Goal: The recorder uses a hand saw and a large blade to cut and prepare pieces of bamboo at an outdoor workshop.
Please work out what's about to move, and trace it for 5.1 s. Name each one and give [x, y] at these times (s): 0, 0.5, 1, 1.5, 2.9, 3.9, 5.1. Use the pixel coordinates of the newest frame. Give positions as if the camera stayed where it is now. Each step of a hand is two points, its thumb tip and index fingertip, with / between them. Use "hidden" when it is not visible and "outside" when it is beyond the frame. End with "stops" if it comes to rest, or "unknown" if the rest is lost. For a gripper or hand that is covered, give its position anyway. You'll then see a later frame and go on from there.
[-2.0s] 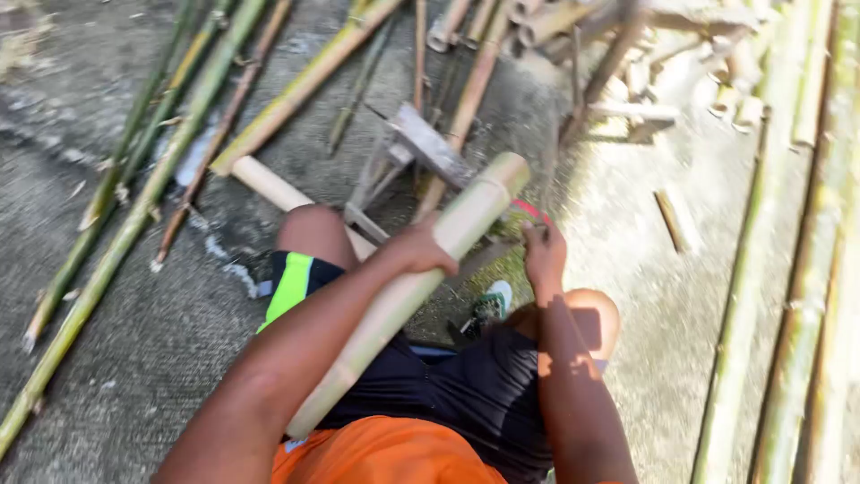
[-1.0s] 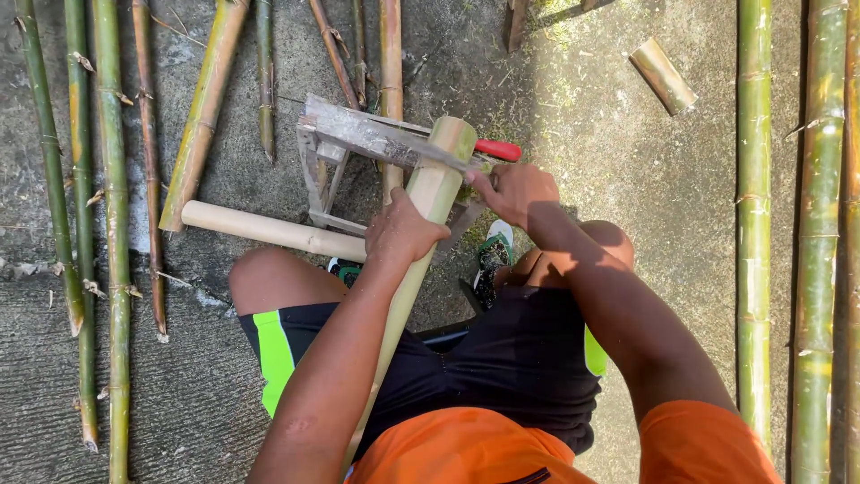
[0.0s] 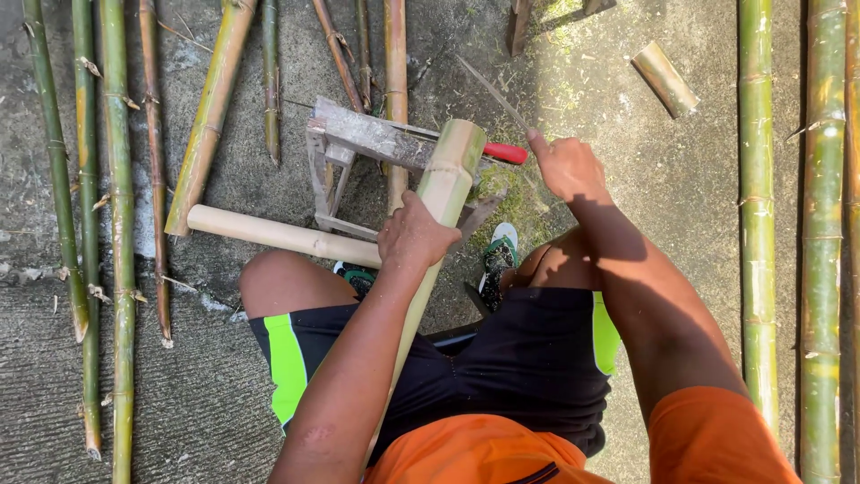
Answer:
large steel knife: [494, 94] [443, 154] [435, 165] [412, 175] [427, 166] [498, 113] [451, 143]
right hand: [522, 142]/[543, 180] [487, 178]/[522, 202] [491, 181]/[524, 200] [467, 200]/[492, 211] [484, 186]/[515, 203] [519, 156]/[540, 189] [492, 187]/[520, 200]

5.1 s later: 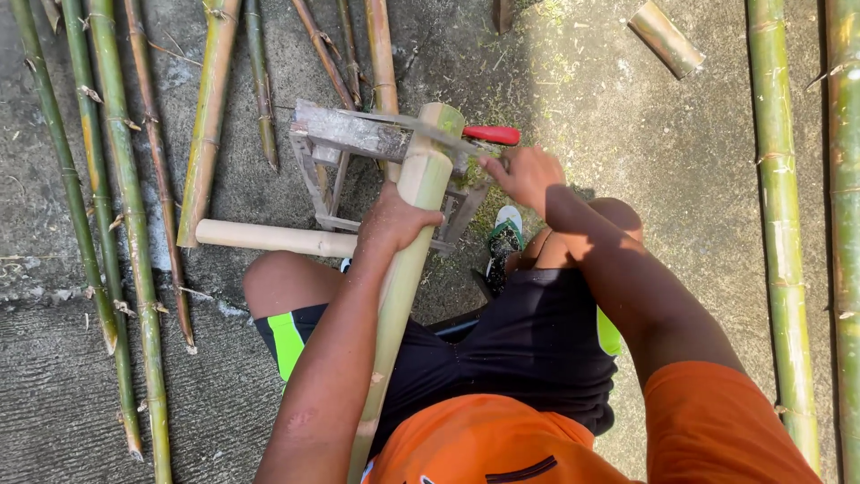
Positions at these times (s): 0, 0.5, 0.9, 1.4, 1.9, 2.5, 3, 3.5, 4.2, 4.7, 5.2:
large steel knife: [433, 132] [465, 105] [427, 136] [435, 141] [410, 174] [455, 96] [425, 137] [480, 85] [397, 160] [406, 168] [458, 90]
left hand: [440, 225]/[392, 189] [441, 224]/[396, 194] [443, 225]/[392, 192] [445, 226]/[399, 195] [445, 224]/[394, 186] [446, 224]/[395, 188] [446, 226]/[396, 192] [437, 226]/[386, 188] [437, 216]/[410, 200] [438, 216]/[406, 200] [438, 219]/[401, 200]
right hand: [477, 172]/[509, 183] [498, 146]/[523, 181] [471, 168]/[504, 184] [476, 170]/[510, 187] [466, 181]/[500, 190] [489, 141]/[518, 169] [476, 156]/[511, 174] [505, 137]/[523, 161] [457, 179]/[491, 189] [469, 178]/[503, 190] [499, 137]/[519, 173]

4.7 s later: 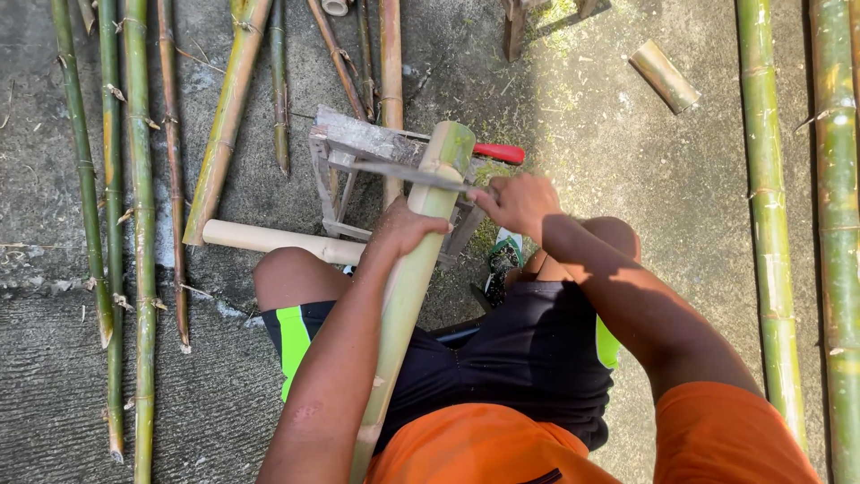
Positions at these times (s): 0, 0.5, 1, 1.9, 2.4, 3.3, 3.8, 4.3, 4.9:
large steel knife: [417, 176] [470, 105] [452, 125] [448, 148] [434, 164] [478, 107] [454, 115] [470, 104] [461, 130]
right hand: [477, 190]/[509, 203] [508, 151]/[525, 187] [495, 164]/[521, 185] [481, 183]/[507, 201] [482, 178]/[511, 193] [516, 151]/[529, 183] [496, 158]/[522, 184] [501, 147]/[526, 180] [496, 169]/[523, 185]

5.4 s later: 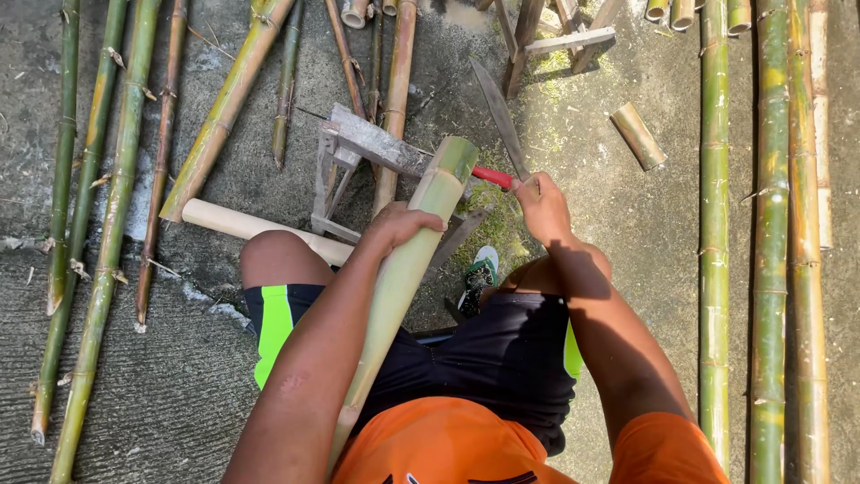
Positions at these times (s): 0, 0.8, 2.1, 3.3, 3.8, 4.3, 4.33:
thick pale shaved bamboo section with a green tip: [391, 296] [400, 281] [407, 279] [413, 282] [415, 278] stops
large steel knife: [501, 121] [439, 159] [468, 124] [479, 124] [456, 136] [465, 134] [455, 145]
left hand: [441, 227]/[432, 223] [442, 237]/[404, 214] stops
right hand: [514, 184]/[522, 198] [477, 188]/[503, 209] [500, 183]/[524, 210] [516, 168]/[534, 208] [498, 172]/[520, 205] [497, 177]/[513, 212] [493, 182]/[512, 214]

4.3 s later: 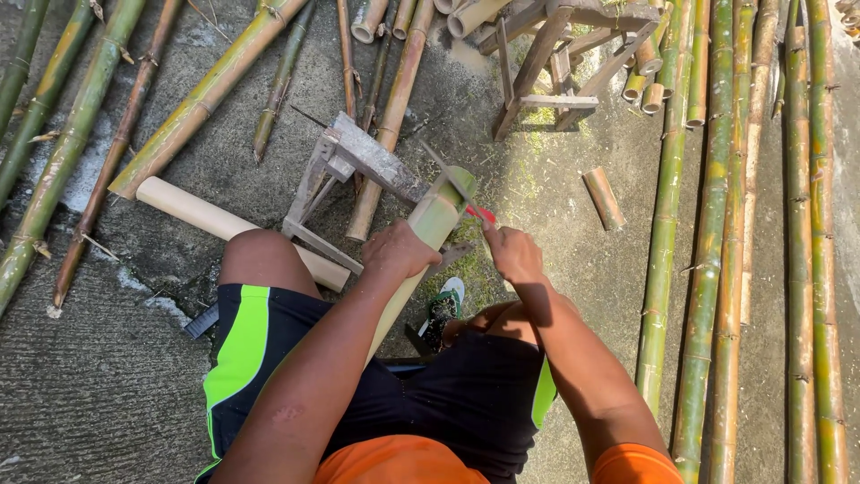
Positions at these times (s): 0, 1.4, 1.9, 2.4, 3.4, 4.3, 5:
large steel knife: [453, 180] [440, 184] [410, 218] [434, 203] [481, 162] [474, 159] [473, 174]
right hand: [483, 222]/[495, 255] [472, 225]/[486, 252] [462, 241]/[475, 259] [483, 221]/[499, 250] [506, 205]/[511, 244] [501, 200]/[509, 234] [503, 201]/[518, 232]

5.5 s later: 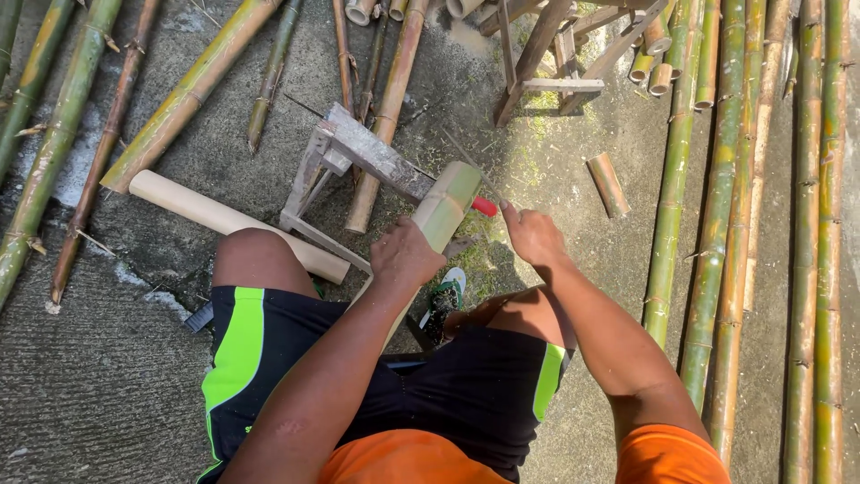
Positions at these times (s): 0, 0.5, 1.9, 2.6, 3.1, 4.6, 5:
large steel knife: [473, 164] [451, 154] [440, 176] [441, 163] [485, 155] [445, 163] [426, 177]
left hand: [443, 253]/[399, 224] [436, 259]/[404, 227] [430, 260]/[400, 239] [431, 257]/[407, 244] [432, 254]/[403, 239] [435, 256]/[396, 219] [432, 259]/[393, 226]
right hand: [504, 202]/[519, 235] [489, 196]/[508, 228] [479, 218]/[486, 249] [477, 207]/[493, 241] [511, 199]/[515, 238] [476, 211]/[483, 228] [456, 217]/[475, 243]

